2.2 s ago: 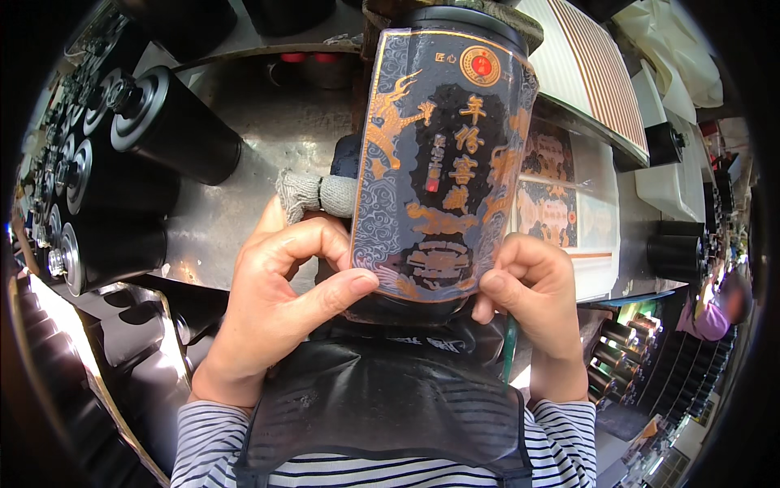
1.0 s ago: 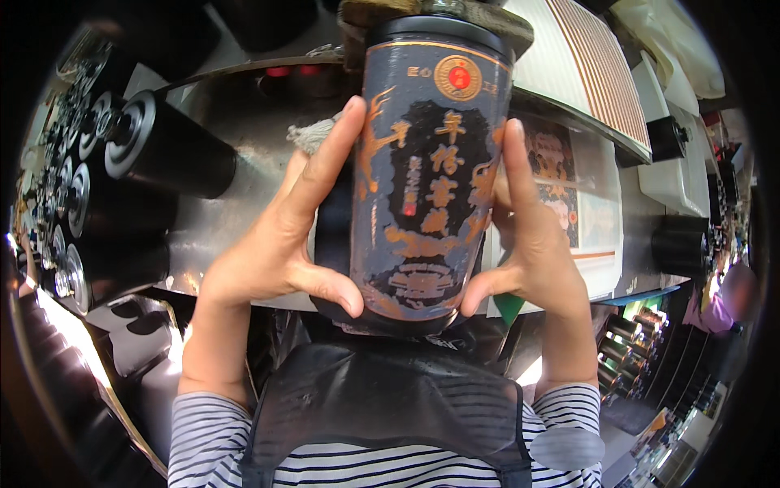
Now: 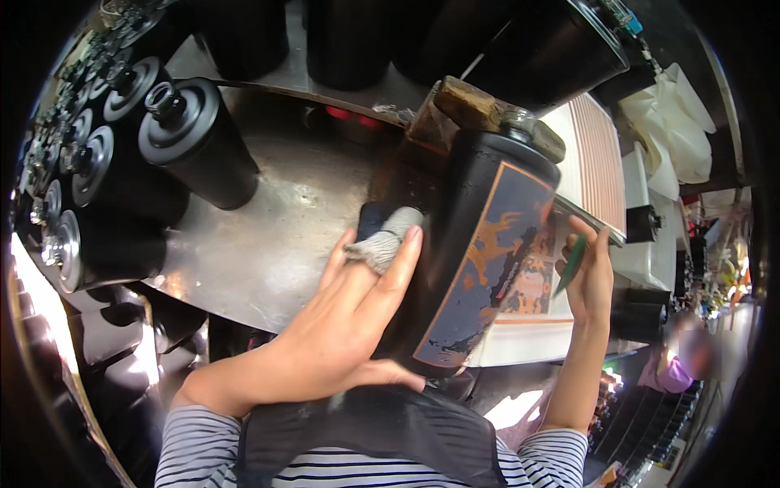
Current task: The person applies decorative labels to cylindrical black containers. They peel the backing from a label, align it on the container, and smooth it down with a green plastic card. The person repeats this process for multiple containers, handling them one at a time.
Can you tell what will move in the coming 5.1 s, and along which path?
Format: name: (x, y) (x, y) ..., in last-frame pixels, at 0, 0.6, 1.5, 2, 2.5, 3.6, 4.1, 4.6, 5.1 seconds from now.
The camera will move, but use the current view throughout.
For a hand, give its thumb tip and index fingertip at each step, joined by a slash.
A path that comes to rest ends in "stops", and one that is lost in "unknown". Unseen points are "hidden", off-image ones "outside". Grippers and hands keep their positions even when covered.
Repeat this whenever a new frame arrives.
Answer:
black cylindrical bottle: (478, 250) (464, 256) (456, 246) (462, 248) (441, 244) (440, 240) (452, 247) (463, 247) (455, 254)
gray and gold decorative label: (497, 266) (482, 267) (475, 255) (477, 255) (442, 246) (433, 243) (457, 254) (495, 263) (491, 272)
green plastic card: (570, 265) (549, 270) (479, 285) (435, 393) (598, 184) (576, 168) (420, 418) (565, 255) (385, 410)
left hand: (414, 379)/(414, 231) (349, 287)/(360, 219) (405, 349)/(390, 241) (414, 343)/(380, 223) (398, 331)/(375, 243) (389, 334)/(376, 244) (395, 334)/(385, 234) (414, 346)/(409, 237) (359, 348)/(333, 262)
right hand: (602, 225)/(571, 210) (535, 241)/(530, 205) (504, 324)/(519, 289) (485, 387)/(477, 383) (529, 255)/(525, 235) (548, 225)/(566, 215) (469, 367)/(464, 358) (529, 300)/(534, 295) (451, 374)/(442, 373)

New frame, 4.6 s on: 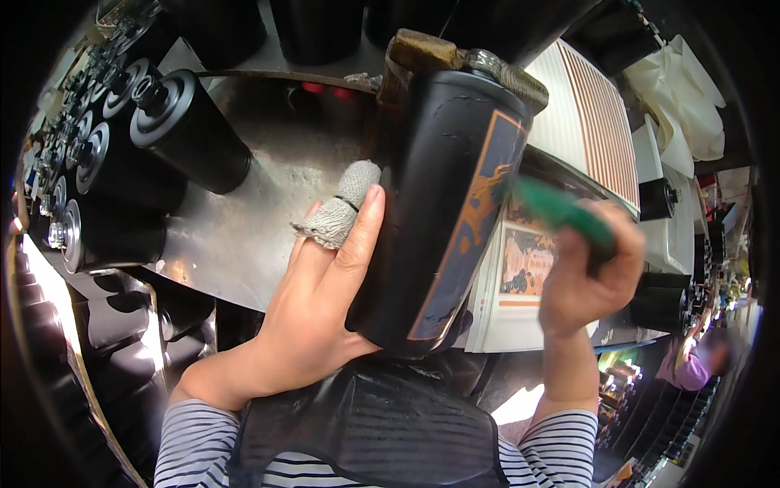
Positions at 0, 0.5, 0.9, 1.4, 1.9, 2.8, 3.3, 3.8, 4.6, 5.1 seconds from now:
black cylindrical bottle: (441, 210) (432, 219) (432, 219) (432, 219) (432, 219) (432, 219) (432, 219) (432, 219) (447, 212) (454, 222)
gray and gold decorative label: (475, 226) (470, 235) (470, 235) (470, 235) (470, 235) (470, 235) (470, 235) (470, 235) (491, 207) (485, 212)
green plastic card: (558, 213) (355, 391) (498, 381) (515, 391) (542, 405) (583, 239) (577, 215) (575, 215) (573, 218) (596, 223)
thin gold decal strip: (522, 304) (522, 304) (522, 304) (599, 363) (586, 401) (504, 56) (468, 29) (465, 49) (444, 18) (466, 35)
left hand: (398, 325)/(380, 201) (322, 317)/(299, 228) (318, 360)/(356, 359) (475, 408)/(501, 394) (491, 382)/(492, 378) (440, 106)/(418, 117) (427, 113)/(405, 114) (447, 78)/(439, 48) (471, 232)/(423, 99) (470, 212)/(533, 158)
right hand: (519, 270)/(521, 260) (431, 355)/(418, 352) (515, 332)/(507, 326) (496, 366)/(502, 357) (527, 359)/(540, 324) (529, 140)/(537, 149) (515, 133)/(531, 141) (513, 134)/(539, 145) (514, 135)/(542, 147) (564, 103)/(550, 145)

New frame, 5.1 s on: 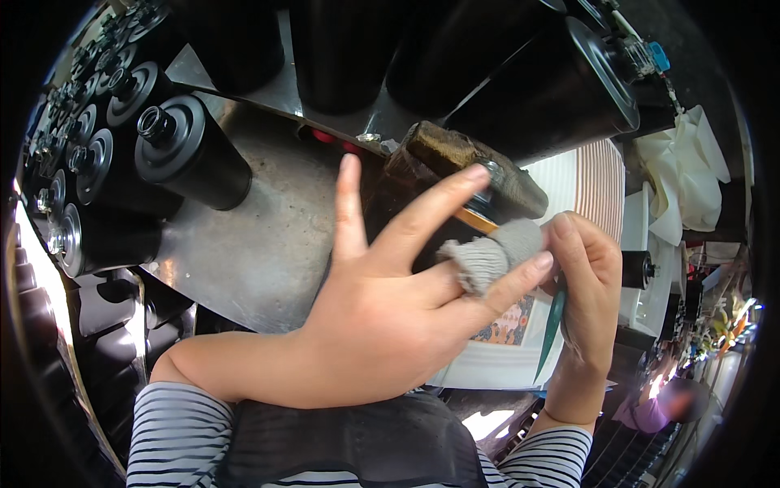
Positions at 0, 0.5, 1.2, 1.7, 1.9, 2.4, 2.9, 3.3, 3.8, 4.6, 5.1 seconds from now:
gray and gold decorative label: (460, 303) (455, 306) (458, 305) (428, 293) (440, 306) (429, 296) hidden hidden hidden hidden hidden
green plastic card: (552, 329) (549, 336) (545, 337) (544, 342) (547, 342) (542, 341) (549, 333) (538, 345) (547, 341) (522, 336) (519, 329)
thin gold decal strip: (481, 223) (517, 245) (521, 249) (494, 228) (510, 242) (494, 227) (485, 219) (491, 228) (503, 234) (476, 213) (480, 219)
left hand: (447, 303)/(514, 266) (434, 314)/(474, 225) (432, 306)/(480, 228) (457, 344)/(411, 187) (429, 315)/(463, 211) (462, 349)/(414, 180) (456, 310)/(532, 263) (442, 315)/(429, 187) (452, 341)/(442, 193) (446, 310)/(409, 177) (453, 289)/(532, 258)
right hand: (560, 215)/(535, 249) (540, 253)/(533, 259) (542, 252)/(536, 261) (544, 253)/(539, 261) (547, 255)/(543, 263) (543, 251)/(541, 256) (560, 242)/(539, 255) (542, 251)/(540, 259) (560, 245)/(543, 255) (524, 238)/(521, 243) (528, 238)/(521, 239)

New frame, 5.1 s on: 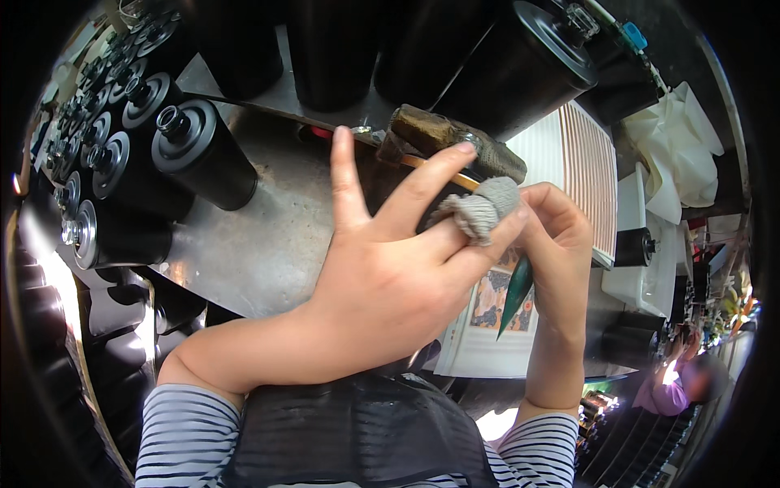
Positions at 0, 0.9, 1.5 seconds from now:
black cylindrical bottle: (417, 259) (434, 260) (431, 274)
green plastic card: (516, 293) (531, 263) (539, 246)
left hand: (445, 252)/(515, 215) (436, 210)/(473, 176) (425, 204)/(424, 136)
right hand: (512, 203)/(507, 207) (459, 298)/(471, 240) (551, 225)/(544, 207)

